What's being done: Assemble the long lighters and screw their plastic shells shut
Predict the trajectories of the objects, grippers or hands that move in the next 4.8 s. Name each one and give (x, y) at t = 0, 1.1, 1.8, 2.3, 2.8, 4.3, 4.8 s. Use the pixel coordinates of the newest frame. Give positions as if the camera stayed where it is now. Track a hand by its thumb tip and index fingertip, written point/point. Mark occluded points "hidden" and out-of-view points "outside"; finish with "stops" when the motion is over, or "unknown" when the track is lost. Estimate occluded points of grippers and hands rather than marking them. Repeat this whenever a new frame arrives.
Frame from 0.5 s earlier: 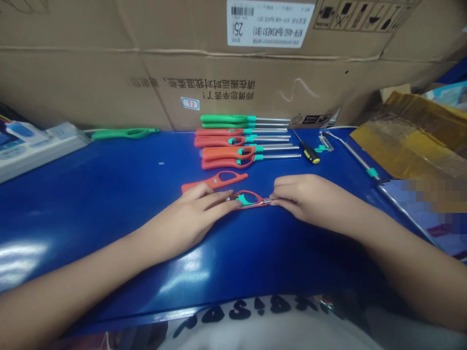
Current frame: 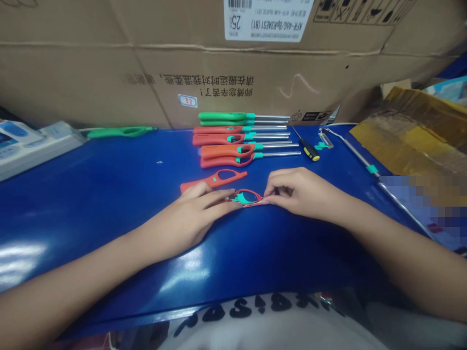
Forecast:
red long lighter: (244, 200) (244, 200) (235, 201) stops
red plastic shell half: (214, 180) (214, 180) (214, 181) (209, 182) (209, 167) (231, 199) (230, 200)
left hand: (216, 213)/(244, 204) (220, 214)/(243, 204) (202, 193)/(206, 178) (191, 194)/(193, 186) (196, 182)/(199, 172) (214, 209)/(219, 198) (212, 210)/(216, 199)
right hand: (262, 201)/(268, 202) (267, 199)/(269, 201) (268, 198)/(267, 200) (268, 199)/(269, 201) (263, 188)/(254, 163) (246, 208)/(242, 193) (247, 208)/(240, 193)

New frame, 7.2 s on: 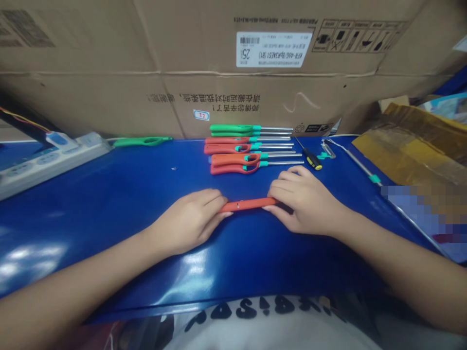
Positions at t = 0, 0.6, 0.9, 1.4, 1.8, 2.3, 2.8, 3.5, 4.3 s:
red long lighter: (246, 205) (250, 210) (248, 215) (249, 205) (248, 202) (243, 189) (244, 210) (250, 200) (251, 200)
left hand: (230, 213)/(227, 212) (237, 220)/(237, 207) (241, 230)/(230, 226) (236, 219)/(236, 209) (233, 212)/(234, 203) (222, 203)/(223, 194) (238, 220)/(219, 234) (232, 212)/(233, 197) (227, 211)/(232, 199)
right hand: (265, 206)/(273, 203) (260, 202)/(268, 210) (264, 222)/(253, 213) (266, 208)/(260, 200) (265, 208)/(261, 191) (289, 182)/(285, 180) (269, 213)/(264, 209) (276, 198)/(277, 193) (315, 151)/(309, 144)

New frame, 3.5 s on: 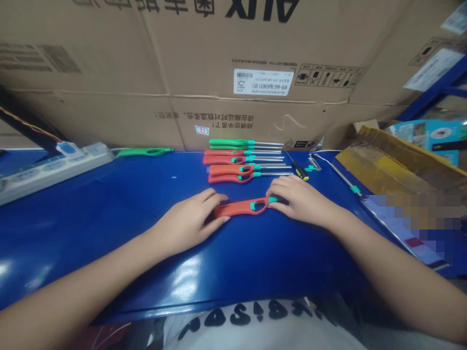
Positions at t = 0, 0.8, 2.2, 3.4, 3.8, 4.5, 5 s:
red long lighter: (244, 207) (244, 207) (239, 210) (253, 212) stops
black and yellow screwdriver: (300, 171) hidden (205, 173) (274, 174) (272, 178) stops
left hand: (228, 217)/(229, 204) (223, 217)/(227, 206) (223, 220)/(231, 207) (236, 219)/(236, 216) (235, 215)/(234, 214) (234, 217)/(234, 219) (236, 222)/(236, 223)
right hand: (268, 205)/(269, 201) (302, 164)/(297, 158) (201, 174)/(189, 175) (277, 163)/(271, 173) (276, 167)/(271, 179) (277, 165)/(271, 178) (268, 177)/(267, 168)

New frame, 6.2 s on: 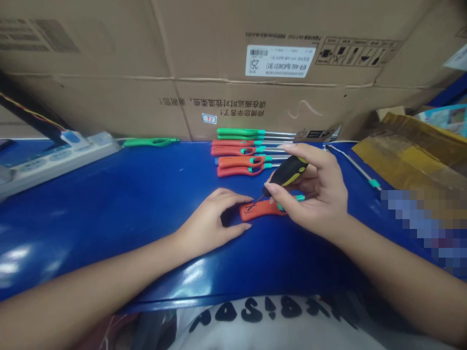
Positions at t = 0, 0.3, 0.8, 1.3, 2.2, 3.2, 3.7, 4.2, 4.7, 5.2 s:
black and yellow screwdriver: (286, 175) (288, 177) (284, 186) (284, 184) (267, 171) (260, 169) (268, 173) (253, 167) (268, 180) (258, 168)
left hand: (248, 225)/(252, 201) (248, 221)/(254, 203) (247, 220)/(251, 205) (247, 221)/(248, 209) (249, 221)/(249, 209) (251, 219)/(256, 205) stops
right hand: (268, 191)/(284, 149) (270, 192)/(288, 151) (267, 202)/(280, 166) (266, 201)/(287, 164) (261, 192)/(257, 148) (263, 172)/(235, 146) (254, 181)/(241, 152) (256, 169)/(237, 152) (251, 189)/(240, 169) (261, 170)/(237, 155)

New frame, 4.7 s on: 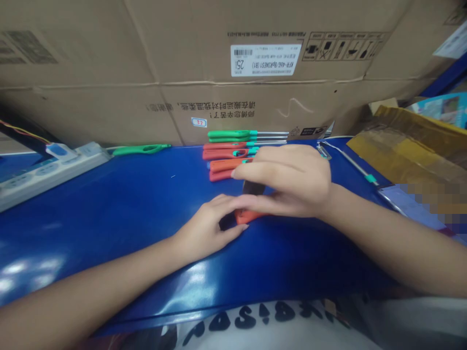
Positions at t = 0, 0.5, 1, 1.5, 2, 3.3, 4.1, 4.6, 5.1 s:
black and yellow screwdriver: (252, 188) (241, 175) (258, 186) (242, 182) (248, 186) (246, 186) (241, 190) (253, 190) (244, 183)
right hand: (234, 199)/(224, 177) (243, 178)/(219, 162) (238, 191)/(224, 172) (243, 187)/(215, 168) (240, 190)/(218, 164) (238, 194)/(219, 172) (240, 188)/(226, 182) (244, 190)/(229, 177) (243, 181)/(223, 179)

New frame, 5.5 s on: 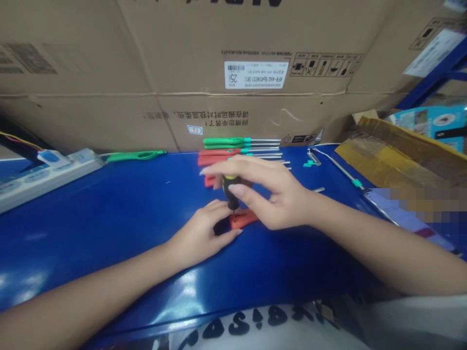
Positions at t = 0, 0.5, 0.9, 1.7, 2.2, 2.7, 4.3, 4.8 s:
red long lighter: (247, 218) (244, 221) (255, 217) (233, 143) (231, 147) stops
black and yellow screwdriver: (231, 190) (245, 193) (263, 179) (305, 168) (300, 171) (297, 171) (307, 173) (307, 173)
left hand: (239, 229)/(246, 217) (239, 229)/(245, 217) (236, 232)/(244, 215) (213, 151)/(219, 144) (219, 150)/(216, 150) (217, 151)/(210, 153) (142, 159)/(135, 157) unknown
right hand: (234, 193)/(211, 184) (228, 202)/(222, 188) (244, 191)/(249, 178) (302, 170)/(295, 167) (295, 175)/(290, 172) (289, 172)/(287, 169) (263, 194)/(258, 197) (260, 198)/(254, 200)

